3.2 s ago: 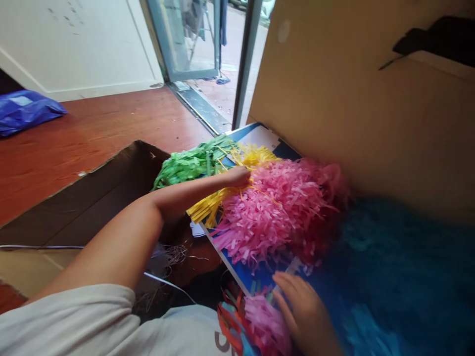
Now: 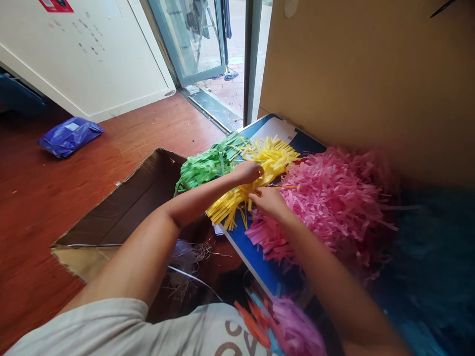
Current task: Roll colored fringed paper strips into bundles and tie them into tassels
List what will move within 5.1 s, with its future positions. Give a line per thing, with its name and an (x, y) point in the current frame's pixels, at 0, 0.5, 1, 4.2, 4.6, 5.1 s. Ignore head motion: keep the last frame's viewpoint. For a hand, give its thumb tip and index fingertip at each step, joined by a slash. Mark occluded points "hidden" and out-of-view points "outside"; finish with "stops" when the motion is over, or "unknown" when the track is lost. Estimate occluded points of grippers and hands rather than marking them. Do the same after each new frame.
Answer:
yellow fringed paper strip: (249, 185) (251, 187) (254, 182) (363, 300) (358, 310) (352, 311)
left hand: (259, 175)/(263, 175) (259, 181)/(262, 181) (259, 178)/(258, 177) (354, 318)/(374, 318) (327, 286)/(336, 270) (331, 312)/(338, 312)
right hand: (250, 195)/(252, 198) (249, 209)/(251, 203) (271, 178)/(274, 179) unknown

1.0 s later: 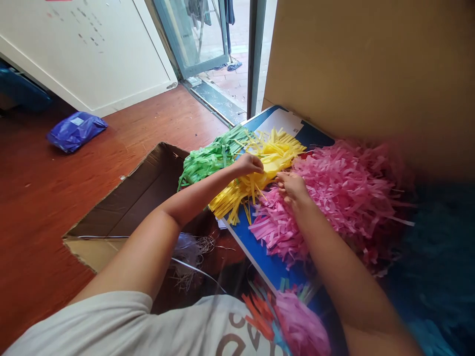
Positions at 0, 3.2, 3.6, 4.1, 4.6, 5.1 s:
yellow fringed paper strip: (258, 176) (368, 297) (363, 307) (356, 307) (354, 298) (350, 297)
left hand: (263, 173)/(262, 171) (358, 314)/(378, 315) (332, 282)/(341, 266) (334, 307)/(341, 307) (337, 277)/(326, 273) (335, 272)/(323, 265)

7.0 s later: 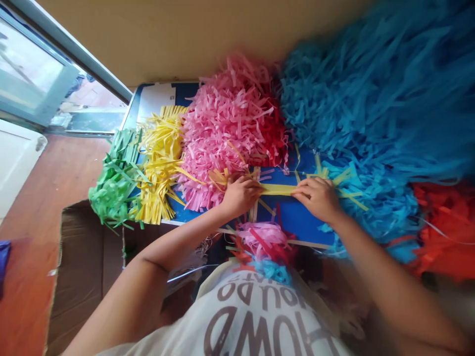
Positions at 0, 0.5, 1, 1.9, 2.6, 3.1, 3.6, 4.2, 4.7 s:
left hand: (261, 194)/(263, 192) (261, 185)/(257, 190) (262, 185)/(259, 186) (264, 189)/(262, 191) (263, 186)/(259, 189) (275, 192)/(269, 191) (268, 193)/(267, 193) (265, 190)/(262, 192) (275, 194)/(272, 194)

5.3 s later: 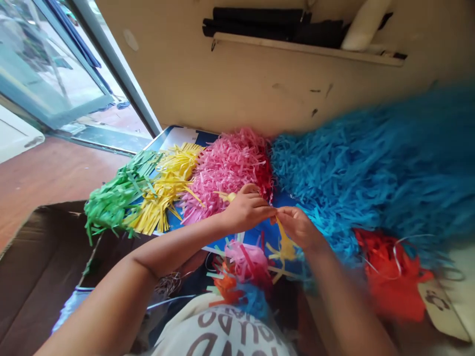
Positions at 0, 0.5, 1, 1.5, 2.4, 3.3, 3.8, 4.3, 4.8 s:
yellow fringed paper strip: (275, 218) (258, 245) (258, 238) (243, 228) (252, 240) (244, 251) (248, 248) (264, 241) (259, 254)
thin white string: (395, 257) (395, 257) (395, 257) (395, 257) (395, 257) (395, 257) (395, 257) (408, 243) (409, 246)
left hand: (273, 213)/(275, 213) (273, 214)/(276, 214) (271, 212)/(273, 212) (255, 190)/(252, 198) (272, 229)/(272, 230) (270, 232)/(268, 229) (275, 230)/(272, 230) (285, 227)/(280, 227) (286, 232)/(274, 236)
right hand: (278, 211)/(273, 219) (274, 215)/(277, 213) (274, 208)/(275, 210) (297, 194)/(297, 197) (274, 230)/(273, 227) (272, 232)/(273, 230) (276, 229)/(271, 229) (423, 224)/(421, 234) (438, 227)/(423, 232)

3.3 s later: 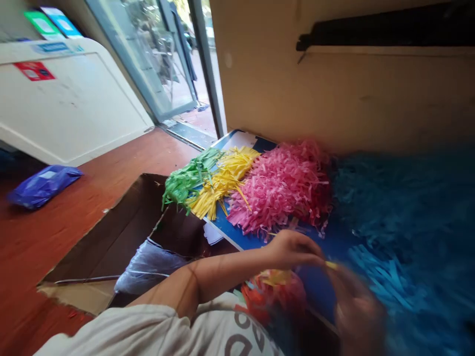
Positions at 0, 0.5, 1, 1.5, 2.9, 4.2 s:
yellow fringed paper strip: (286, 272) (281, 271) (293, 265) (286, 274) (297, 295) (288, 284)
thin white string: outside outside outside outside (372, 293) (314, 284)
left hand: (326, 266)/(320, 260) (333, 266)/(326, 263) (347, 268)/(337, 265) (352, 277)/(330, 272) (358, 301)/(347, 302) (332, 270)/(320, 266)
right hand: (326, 266)/(325, 264) (332, 264)/(325, 262) outside outside (385, 305)/(377, 294) (325, 282)/(322, 288)

